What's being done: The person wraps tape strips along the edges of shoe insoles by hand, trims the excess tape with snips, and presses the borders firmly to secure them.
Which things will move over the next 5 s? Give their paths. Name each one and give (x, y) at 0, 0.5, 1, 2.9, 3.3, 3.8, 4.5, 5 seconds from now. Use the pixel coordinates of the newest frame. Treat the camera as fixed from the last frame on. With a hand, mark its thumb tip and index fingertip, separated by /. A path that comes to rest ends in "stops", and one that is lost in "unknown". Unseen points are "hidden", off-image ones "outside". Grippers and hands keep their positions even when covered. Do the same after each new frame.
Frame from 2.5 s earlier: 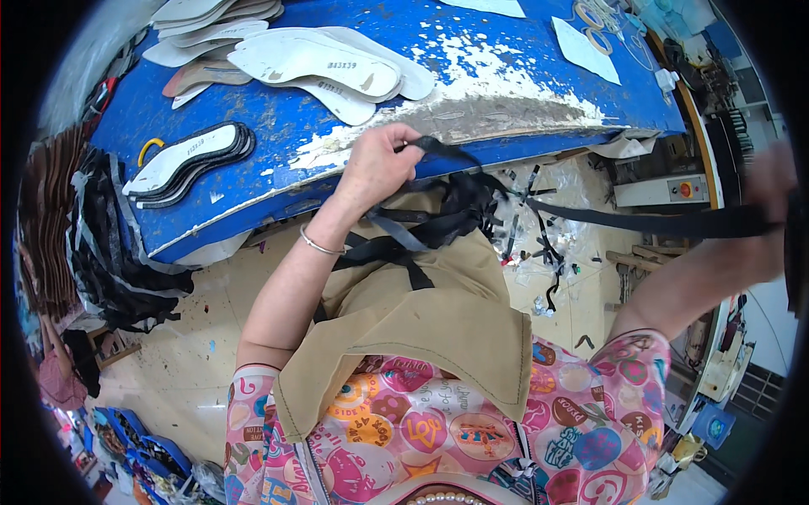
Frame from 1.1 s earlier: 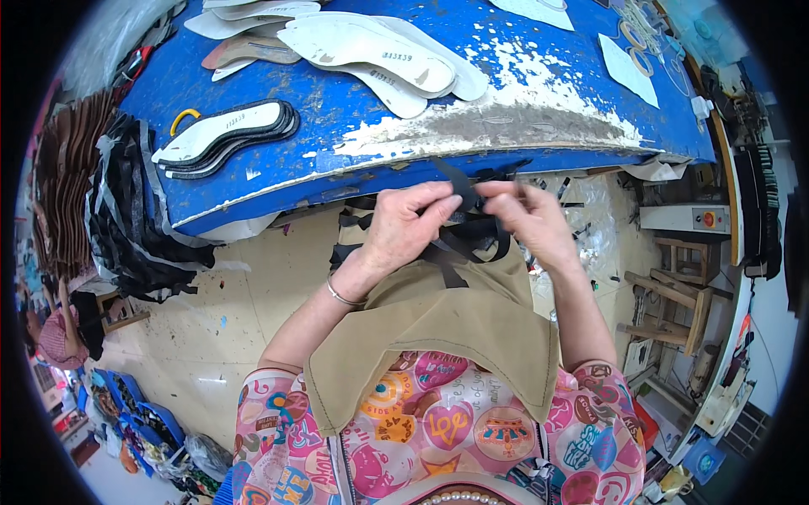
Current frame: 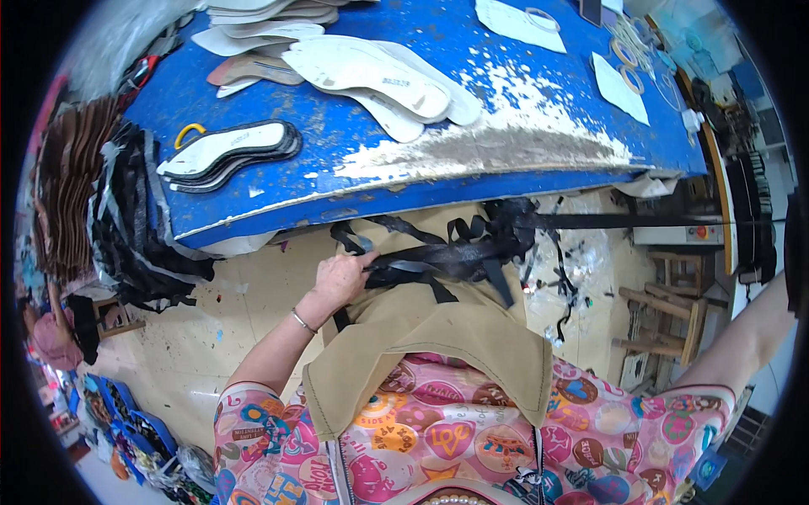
white insole: (432, 76) (432, 76) (416, 58) (408, 66) hidden hidden (399, 93) (383, 84)
stack of white insoles: (372, 78) (372, 78) (365, 82) (365, 95) (370, 87) (369, 88) (366, 91) (357, 54)
black tape strip: (533, 201) (588, 189) (502, 173) (487, 175) stops
small metal snips: hidden (685, 113) (521, 115) (477, 108) (479, 100) stops
tangled bunch of black tape strips: (442, 256) (420, 245) stops
left hand: (366, 274)/(371, 256) (389, 120)/(405, 81) (422, 86)/(415, 62) (427, 119)/(429, 75) (431, 102)/(427, 76) (425, 92)/(417, 76) (410, 92)/(407, 65) (359, 40)/(359, 27)

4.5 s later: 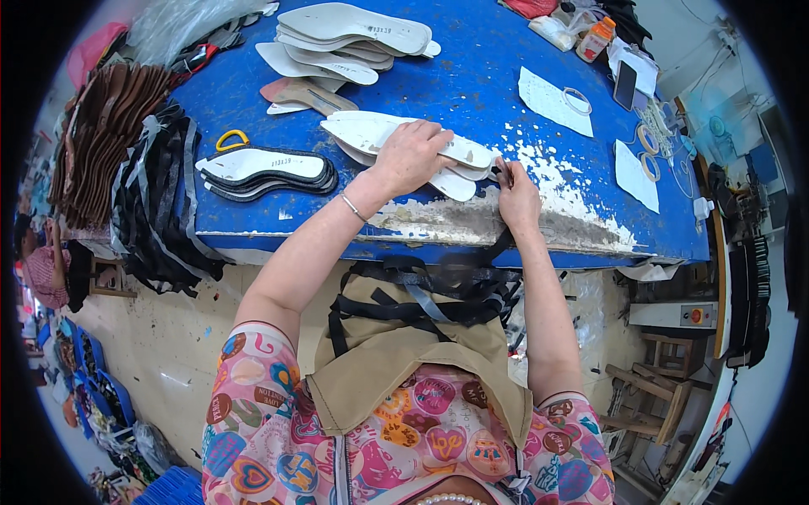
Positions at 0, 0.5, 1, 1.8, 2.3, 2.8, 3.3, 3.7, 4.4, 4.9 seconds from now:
white insole: (436, 154) (423, 143) (427, 136) (430, 151) (430, 159) (413, 163) (390, 187) (382, 198) (393, 196) (391, 201)
stack of white insoles: (407, 146) (406, 113) (349, 83) (380, 25) (463, 122) (456, 110) stops
black tape strip: (502, 242) (501, 244) (496, 247) (491, 258) (479, 254) (511, 250) (454, 240) (412, 223) (414, 203) (424, 205)
small metal snips: (504, 172) (503, 174) (501, 177) hidden hidden hidden hidden (370, 169) (380, 146) (406, 162)
left hand: (446, 157)/(449, 132) (411, 102)/(414, 89) (342, 77)/(348, 67) (363, 23)/(365, 3) (454, 107)/(470, 98) (368, 149)/(361, 134) (357, 194)/(349, 173) (356, 203)/(334, 168) (359, 199)/(362, 192) (354, 204)/(350, 200)
right hand: (503, 175)/(506, 172) (503, 178)/(504, 172) (500, 181)/(502, 171) (489, 199)/(484, 178) (485, 218)/(477, 192) (513, 189)/(509, 182) (413, 175)/(412, 177) (362, 181)/(373, 184) (372, 177)/(377, 174) (393, 183)/(399, 178)

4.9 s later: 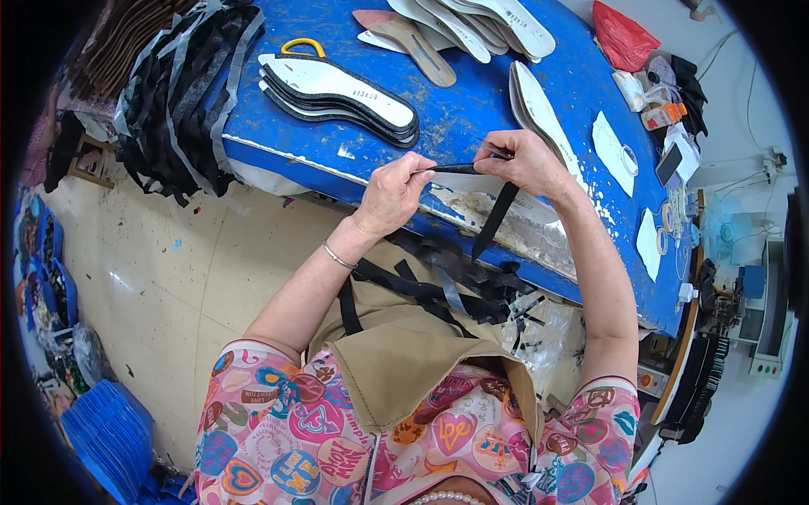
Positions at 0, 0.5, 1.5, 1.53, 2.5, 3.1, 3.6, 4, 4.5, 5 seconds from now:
white insole: (470, 184) (480, 196) (495, 198) (496, 197) (496, 201) (482, 201) (477, 199) (535, 234) (461, 234) (452, 247)
black tape strip: (502, 202) (512, 218) (532, 235) (533, 235) (536, 239) (526, 212) (541, 227) (560, 234) (503, 173) (471, 168)
small metal snips: (501, 154) (512, 169) (547, 192) (546, 194) (551, 199) (548, 227) (569, 244) (601, 242) (546, 226) (486, 265)
left hand: (431, 171)/(428, 165) (451, 182)/(462, 171) (497, 187)/(483, 177) (497, 187)/(483, 177) (508, 193)/(507, 189) (508, 204)/(508, 198) (520, 225)/(513, 220) (532, 241)/(517, 222) (495, 192)/(488, 195) (487, 221)/(477, 213)
right hand: (481, 168)/(485, 166) (488, 182)/(491, 181) (518, 194)/(525, 195) (519, 193)/(524, 195) (523, 200)/(524, 197) (537, 224)/(537, 216) (552, 237)/(554, 232) (574, 242)/(573, 239) (517, 222)/(516, 222) (460, 255)/(461, 251)

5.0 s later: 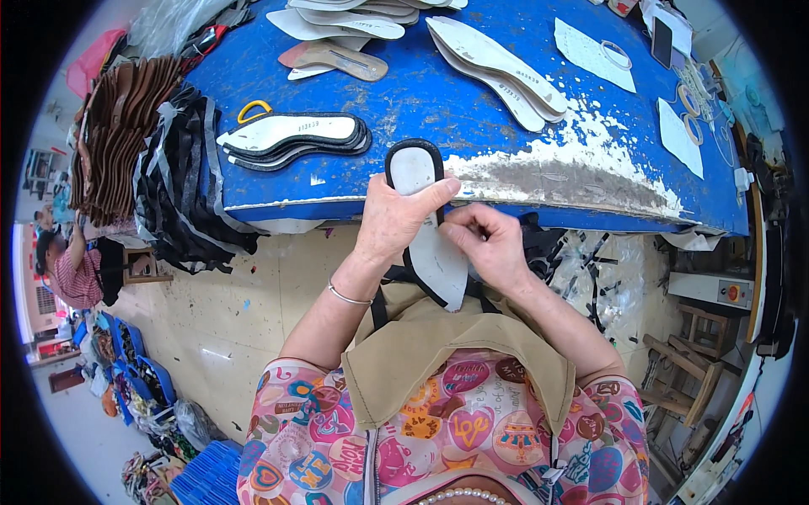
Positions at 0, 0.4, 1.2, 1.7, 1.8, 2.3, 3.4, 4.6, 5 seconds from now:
white insole: (427, 227) (429, 217) (379, 152) (394, 141) (383, 146) (408, 159) (416, 169) (395, 144) (405, 147)
black tape strip: (417, 144) (414, 136) (374, 103) (392, 99) (392, 118) (410, 141) (415, 149) (398, 127) (410, 126)
small metal snips: (480, 231) (478, 237) (508, 210) (516, 235) (524, 222) hidden hidden (511, 217) (501, 224)
left hand: (450, 189)/(443, 184) (454, 191)/(450, 182) (408, 148)/(409, 140) (434, 152)/(442, 132) (422, 174)/(459, 126) (423, 171)/(445, 152) (427, 178)/(451, 162) (413, 169)/(444, 144) (426, 175)/(460, 152)
right hand: (447, 231)/(449, 226) (458, 240)/(460, 226) (475, 220)/(473, 218) (481, 233)/(479, 234) (490, 225)/(487, 225) (491, 258)/(482, 254) (489, 230)/(485, 219) (487, 216)/(483, 223) (476, 223)/(474, 235)

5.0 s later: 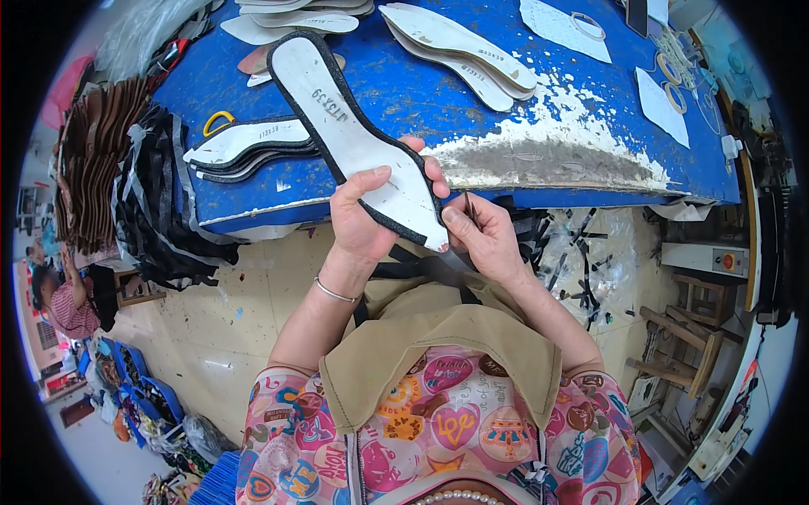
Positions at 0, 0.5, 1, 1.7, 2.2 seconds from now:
white insole: (359, 144) (363, 141) (363, 136) (366, 133) (349, 131)
black tape strip: (364, 121) (369, 119) (371, 116) (382, 116) (359, 114)
left hand: (382, 171)/(419, 142) (389, 172)/(426, 144) (390, 172)/(426, 144) (400, 173)/(430, 147) (387, 168)/(415, 137)
right hand: (444, 214)/(445, 226) (446, 211)/(445, 225) (442, 221)/(443, 231) (436, 215)/(438, 207) (456, 214)/(457, 201)

